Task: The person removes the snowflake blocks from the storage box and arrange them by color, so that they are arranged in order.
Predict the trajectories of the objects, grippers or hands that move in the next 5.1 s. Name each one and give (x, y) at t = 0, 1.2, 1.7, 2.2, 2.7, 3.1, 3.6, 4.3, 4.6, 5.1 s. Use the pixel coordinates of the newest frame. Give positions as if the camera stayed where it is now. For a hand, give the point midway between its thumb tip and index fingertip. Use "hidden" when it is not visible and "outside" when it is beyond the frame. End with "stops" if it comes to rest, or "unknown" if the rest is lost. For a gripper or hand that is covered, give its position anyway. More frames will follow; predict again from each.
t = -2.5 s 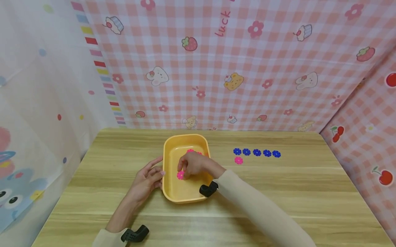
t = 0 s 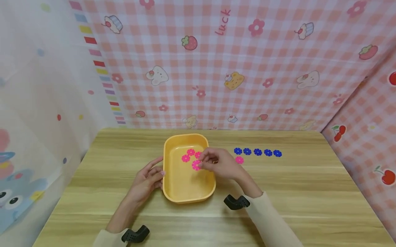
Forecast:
pink snowflake block: (197, 165) (236, 156) (248, 159) stops
right hand: (198, 162) (236, 155) (248, 157) (250, 158) (244, 152) (233, 148) (214, 144) (191, 147) (185, 149) (180, 154)

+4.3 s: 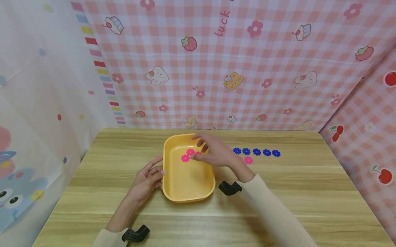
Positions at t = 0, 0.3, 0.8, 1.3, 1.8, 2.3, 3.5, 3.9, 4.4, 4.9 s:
pink snowflake block: (185, 158) (185, 158) (184, 158) (183, 161) (182, 164) (180, 166) (202, 158) (218, 155) (238, 157) (256, 158)
right hand: (191, 147) (185, 149) (180, 153) (182, 159) (182, 164) (182, 162) (203, 156) (219, 154) (238, 155) (255, 157)

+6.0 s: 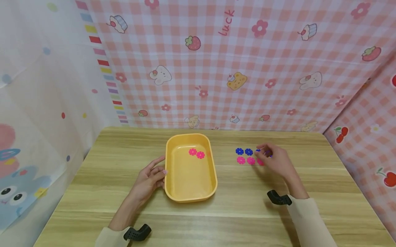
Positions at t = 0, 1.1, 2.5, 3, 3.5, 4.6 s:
pink snowflake block: (192, 152) (192, 152) (192, 152) (185, 157) (183, 163) (179, 165)
right hand: (252, 150) (213, 140) (182, 147) (181, 153) (182, 161) (182, 161)

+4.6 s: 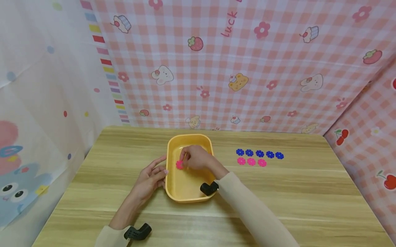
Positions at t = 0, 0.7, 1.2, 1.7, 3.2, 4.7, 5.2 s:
pink snowflake block: (179, 165) (185, 160) (199, 160) (217, 159) (271, 162) hidden hidden
right hand: (183, 161) (189, 157) (200, 158) (219, 157) (270, 160) (253, 148) (231, 145)

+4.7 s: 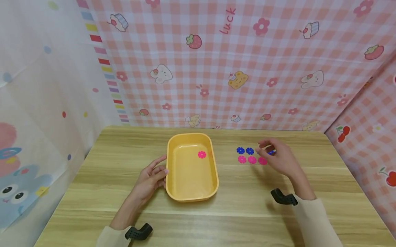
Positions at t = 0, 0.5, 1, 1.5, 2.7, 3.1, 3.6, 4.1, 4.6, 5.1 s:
pink snowflake block: (202, 154) (202, 154) (202, 154) (202, 154) (187, 164) (183, 168) (183, 169) (184, 168) (187, 167) (194, 162)
right hand: (253, 146) (231, 144) (206, 143) (191, 146) (181, 159) (183, 166) (184, 168) (186, 165) (189, 163) (196, 160)

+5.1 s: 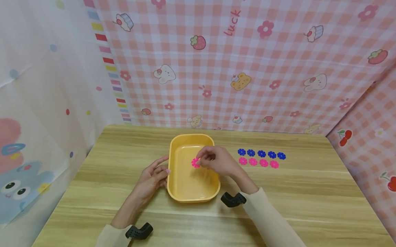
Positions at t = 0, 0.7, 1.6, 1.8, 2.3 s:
pink snowflake block: (196, 163) (221, 159) (260, 157) (265, 159) (281, 163)
right hand: (198, 160) (221, 156) (259, 154) (265, 156) (280, 159)

